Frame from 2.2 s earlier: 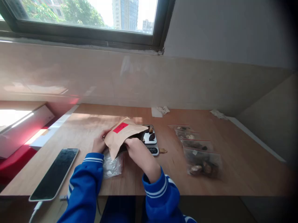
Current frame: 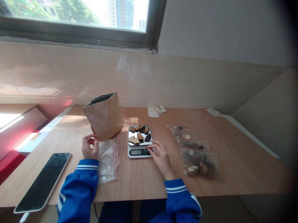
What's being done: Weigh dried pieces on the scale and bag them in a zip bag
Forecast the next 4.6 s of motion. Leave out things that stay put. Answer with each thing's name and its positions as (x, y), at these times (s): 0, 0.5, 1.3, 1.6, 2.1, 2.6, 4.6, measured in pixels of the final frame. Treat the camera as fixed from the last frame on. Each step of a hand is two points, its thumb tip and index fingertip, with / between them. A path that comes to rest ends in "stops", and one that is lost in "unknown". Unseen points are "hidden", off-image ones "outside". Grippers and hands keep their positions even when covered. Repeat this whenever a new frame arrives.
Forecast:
brown paper pouch with red label: (105, 116) (105, 116) (105, 116) (105, 116) (105, 116) (105, 117) (118, 139)
narrow dried peel piece: (149, 147) (143, 142) (143, 142) (143, 142) (143, 142) (143, 142) (163, 150)
left hand: (97, 139)/(95, 137) (98, 140)/(96, 137) (99, 140)/(98, 137) (98, 139)/(97, 137) (95, 139)/(92, 136) (106, 138)/(95, 128) (105, 141)/(103, 136)
right hand: (151, 149)/(149, 149) (146, 144)/(144, 144) (162, 153)/(156, 150) (162, 153)/(156, 150) (149, 151)/(145, 142) (147, 150)/(145, 143) (112, 142)/(108, 139)

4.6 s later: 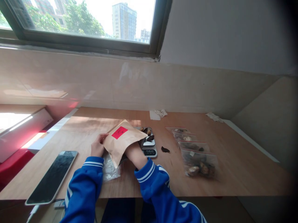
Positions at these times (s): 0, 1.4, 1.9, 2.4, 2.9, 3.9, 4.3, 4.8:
brown paper pouch with red label: (122, 139) (118, 128) (118, 128) (117, 127) (117, 127) (118, 126) (116, 124) (109, 119)
round tan dried peel piece: hidden (134, 131) (166, 142) (165, 140) (165, 140) (168, 140) stops
dark dried peel piece: hidden hidden hidden (166, 146) (166, 146) (148, 140) stops
left hand: (109, 141)/(108, 136) (108, 141)/(106, 134) (108, 141)/(106, 135) (108, 141)/(106, 135) (109, 141)/(106, 135) (109, 141)/(106, 135) (110, 139)/(107, 134) (106, 137)/(97, 132)
right hand: (117, 141)/(114, 138) (141, 138)/(138, 137) (169, 144)/(167, 143) (169, 146)/(167, 139) (164, 146)/(166, 140) (147, 143)/(146, 144) (157, 144)/(153, 141) (165, 151)/(161, 148)

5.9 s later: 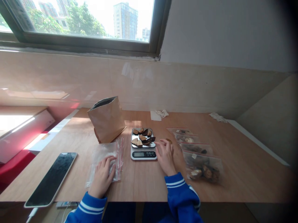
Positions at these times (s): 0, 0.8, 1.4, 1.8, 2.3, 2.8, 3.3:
clear zip bag with red seal: (105, 161) (114, 161) (118, 143) (123, 143) stops
dark dried peel piece: (147, 142) (147, 142) (147, 142) (147, 142) (148, 138) (130, 138) (122, 145)
left hand: (115, 165)/(116, 159) (120, 166)/(119, 154) (117, 143)/(115, 140) (119, 144)/(114, 140) (118, 146)/(114, 141) (120, 147)/(116, 141) (116, 146)/(112, 142)
right hand: (158, 149)/(155, 144) (148, 163)/(145, 158) (151, 148)/(148, 143) (150, 145)/(146, 141) (151, 140)/(149, 139) (126, 139)/(127, 138) (137, 145)/(136, 141)

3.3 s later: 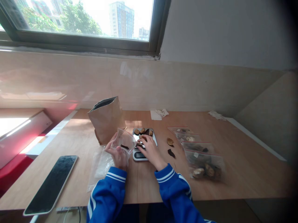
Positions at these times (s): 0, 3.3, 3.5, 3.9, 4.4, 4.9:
clear zip bag with red seal: (124, 146) (124, 147) (124, 148) (126, 152) (138, 152) (146, 158)
bunch of dried peel pieces: (142, 136) (123, 146) (125, 146) (126, 150) (141, 158) (151, 164)
right hand: (139, 146)/(137, 142) (144, 131)/(141, 128) (127, 138)/(122, 135) (131, 137)/(125, 130) (148, 150)/(142, 140) (165, 149)/(154, 144)

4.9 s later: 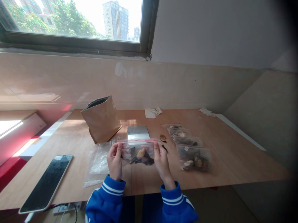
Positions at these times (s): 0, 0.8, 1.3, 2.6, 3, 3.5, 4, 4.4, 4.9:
clear zip bag with red seal: (138, 153) (139, 154) (139, 155) (139, 157) (140, 158) (139, 159) stops
bunch of dried peel pieces: (140, 156) (140, 157) (139, 157) (139, 160) stops
left hand: (121, 145)/(123, 145) (127, 150)/(128, 146) (124, 149)/(125, 149) (130, 152)/(129, 151) (130, 152)/(130, 151) (133, 154)/(134, 153) (133, 154)/(133, 154) (137, 156)/(136, 156) (137, 157)/(137, 157)
right hand: (155, 143)/(146, 140) (153, 145)/(152, 144) (157, 146)/(153, 145) (152, 149)/(149, 146) (151, 150)/(149, 148) (150, 153)/(145, 151) (146, 153)/(145, 152) (144, 156)/(141, 153) (144, 156)/(145, 157)

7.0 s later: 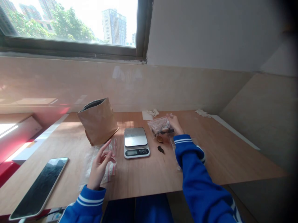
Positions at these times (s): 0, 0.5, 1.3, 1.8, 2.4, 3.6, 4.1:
brown paper pouch with red label: (98, 122) (98, 122) (105, 125) (106, 127) (106, 127) (111, 136) (114, 141)
round tan dried peel piece: (160, 139) (160, 139) (157, 141) (136, 135) stops
left hand: (112, 153)/(110, 142) (102, 141)/(78, 132) (104, 139)/(97, 134) (104, 140)/(97, 134) (103, 141)/(97, 134) (105, 142)/(101, 136) (105, 143)/(104, 136)
right hand: (166, 112)/(168, 117) (157, 148)/(156, 140) (157, 144)/(154, 144) (143, 138)/(137, 135) (158, 145)/(155, 139) (123, 139)/(115, 140) unknown

